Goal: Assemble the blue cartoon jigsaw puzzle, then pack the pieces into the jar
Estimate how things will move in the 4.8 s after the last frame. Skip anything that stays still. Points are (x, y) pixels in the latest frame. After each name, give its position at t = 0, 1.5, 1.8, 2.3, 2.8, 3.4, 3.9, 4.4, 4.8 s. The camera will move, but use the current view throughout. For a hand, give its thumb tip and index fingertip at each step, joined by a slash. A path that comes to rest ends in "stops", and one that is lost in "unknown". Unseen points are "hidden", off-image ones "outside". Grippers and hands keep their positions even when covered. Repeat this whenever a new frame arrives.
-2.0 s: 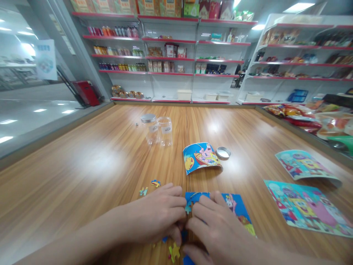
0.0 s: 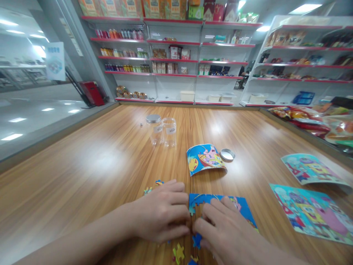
dark blue puzzle piece: (197, 240) (205, 218) stops
left hand: (191, 231)/(188, 224) (183, 220)/(196, 213) (183, 219)/(196, 214) (184, 222)/(200, 214) (184, 223)/(200, 215) (182, 220)/(199, 213) (183, 219)/(200, 213) (160, 155)/(163, 160) (157, 193)/(163, 185)
right hand: (200, 228)/(203, 232) (201, 202)/(200, 207) (203, 204)/(202, 207) (208, 201)/(201, 196) (205, 207)/(199, 192) (218, 206)/(199, 192) (214, 206)/(197, 192) (208, 188)/(203, 184) (209, 176)/(207, 176)

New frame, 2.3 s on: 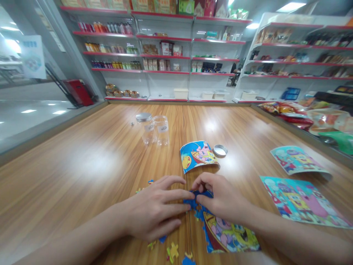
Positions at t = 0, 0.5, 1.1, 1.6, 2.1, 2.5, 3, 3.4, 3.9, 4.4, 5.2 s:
blue puzzle piece: hidden hidden hidden hidden (147, 204) (147, 204) (153, 198) (190, 198) (196, 201) (195, 200) (196, 203)
blue, yellow and red puzzle piece: (151, 182) (151, 182) (151, 182) (151, 182) (151, 182) (151, 186) (151, 192) stops
left hand: (178, 220)/(193, 211) (177, 222)/(194, 212) (176, 218)/(192, 210) (177, 217)/(194, 210) (152, 154)/(156, 159) (149, 193)/(155, 185) (154, 204)/(154, 199) (184, 196)/(186, 197) (188, 228)/(197, 222) (186, 226)/(197, 223) (184, 218)/(198, 214)
right hand: (201, 198)/(195, 193) (199, 203)/(192, 190) (211, 202)/(192, 189) (207, 201)/(190, 190) (201, 185)/(196, 180) (201, 173)/(200, 173) (201, 176)/(199, 174) (192, 203)/(188, 191) (202, 198)/(195, 199) (203, 201)/(197, 197) (203, 200)/(196, 191)

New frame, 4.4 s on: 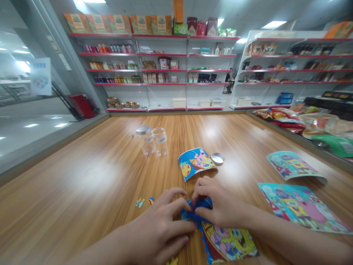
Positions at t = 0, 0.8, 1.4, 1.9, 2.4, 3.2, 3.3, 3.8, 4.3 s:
teal and yellow puzzle piece: (140, 202) (140, 202) (140, 202) (140, 202) (140, 202) (142, 201) (143, 202) (144, 200) (146, 199)
left hand: (185, 237)/(196, 234) (183, 229)/(197, 225) (171, 200)/(182, 196) (138, 157)/(141, 160) unknown
right hand: (202, 211)/(196, 207) (202, 210)/(195, 201) (210, 212)/(197, 199) (221, 257)/(199, 211) (225, 204)/(212, 194) (224, 210)/(213, 204) stops

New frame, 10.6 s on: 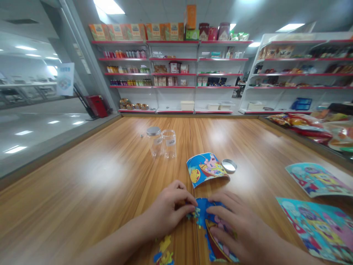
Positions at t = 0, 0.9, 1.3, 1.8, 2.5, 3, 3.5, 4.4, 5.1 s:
teal and yellow puzzle piece: (194, 214) (189, 221) (191, 221) (194, 228) (193, 235) (184, 242) stops
blue, yellow and red puzzle piece: hidden hidden hidden hidden hidden hidden hidden (156, 212) (165, 215)
left hand: (193, 207)/(196, 208) (178, 193)/(186, 197) (193, 227)/(190, 220) (186, 221)/(201, 226) (185, 227)/(196, 233) (193, 231)/(198, 202) (190, 234)/(199, 210) (168, 188)/(166, 192) (158, 227)/(159, 218)
right hand: (215, 226)/(207, 218) (216, 223)/(206, 217) (219, 226)/(207, 218) (218, 228)/(207, 218) (217, 227)/(206, 219) (218, 225)/(207, 217) (219, 224)/(207, 218) (224, 219)/(213, 211) (221, 226)/(210, 224)

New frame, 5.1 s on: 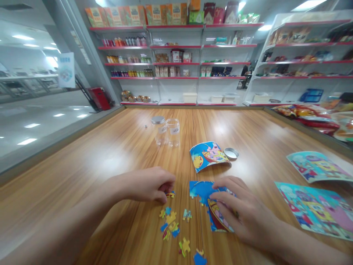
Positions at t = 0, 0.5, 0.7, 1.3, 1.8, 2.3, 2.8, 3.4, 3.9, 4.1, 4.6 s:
yellow puzzle piece: (172, 217) (173, 219) (175, 222) (203, 215) (205, 213) (205, 210) (202, 209) (201, 208) (199, 208) (198, 207) (195, 207)
left hand: (165, 203)/(166, 196) (173, 237)/(178, 224) (172, 234)/(177, 229) (200, 219)/(203, 217) (202, 218)/(205, 212) (199, 218)/(196, 222) (199, 215)/(194, 213) (200, 213)/(194, 210) (194, 208)/(195, 203) (199, 213)/(191, 207) (190, 208)/(191, 206)

